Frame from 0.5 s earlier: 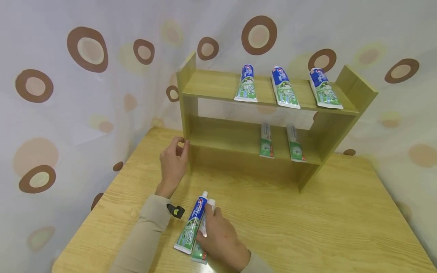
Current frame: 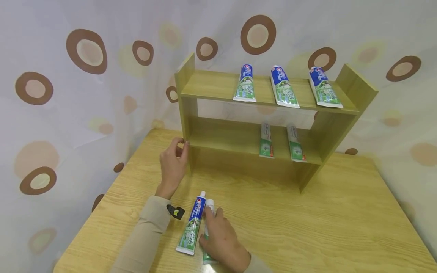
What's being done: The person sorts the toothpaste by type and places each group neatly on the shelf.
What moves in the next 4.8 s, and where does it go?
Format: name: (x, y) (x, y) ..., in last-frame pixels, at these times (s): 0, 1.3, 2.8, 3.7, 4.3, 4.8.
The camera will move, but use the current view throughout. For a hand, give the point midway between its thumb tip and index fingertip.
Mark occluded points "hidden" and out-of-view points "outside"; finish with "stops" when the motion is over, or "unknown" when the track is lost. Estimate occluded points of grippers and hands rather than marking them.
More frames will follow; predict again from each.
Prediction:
green and white toothpaste tube: (209, 231) (220, 205) (232, 151) (232, 142) (233, 139) (233, 138)
right hand: (208, 220) (221, 195) (233, 146) (234, 141) (236, 138) (236, 134)

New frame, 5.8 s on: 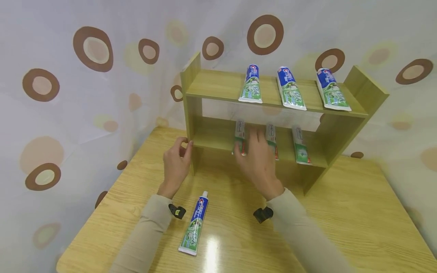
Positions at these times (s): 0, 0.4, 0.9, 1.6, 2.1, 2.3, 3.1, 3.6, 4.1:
blue and green toothpaste tube: (195, 224) (195, 224) (195, 224) (195, 225) (203, 224) (205, 221) (211, 211) (213, 204) (212, 193)
right hand: (245, 138) (232, 161) (212, 188) (197, 206) (202, 209) (206, 208) (212, 197) (215, 190) (214, 180)

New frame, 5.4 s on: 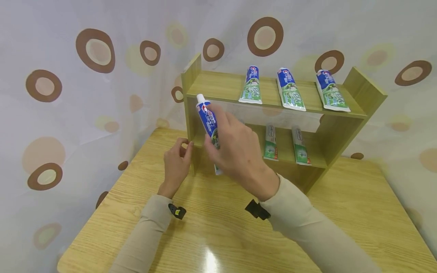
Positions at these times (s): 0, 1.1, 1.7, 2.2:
blue and green toothpaste tube: (212, 133) (209, 98) (211, 85) (210, 80)
right hand: (213, 121) (209, 88) (214, 78) (215, 78)

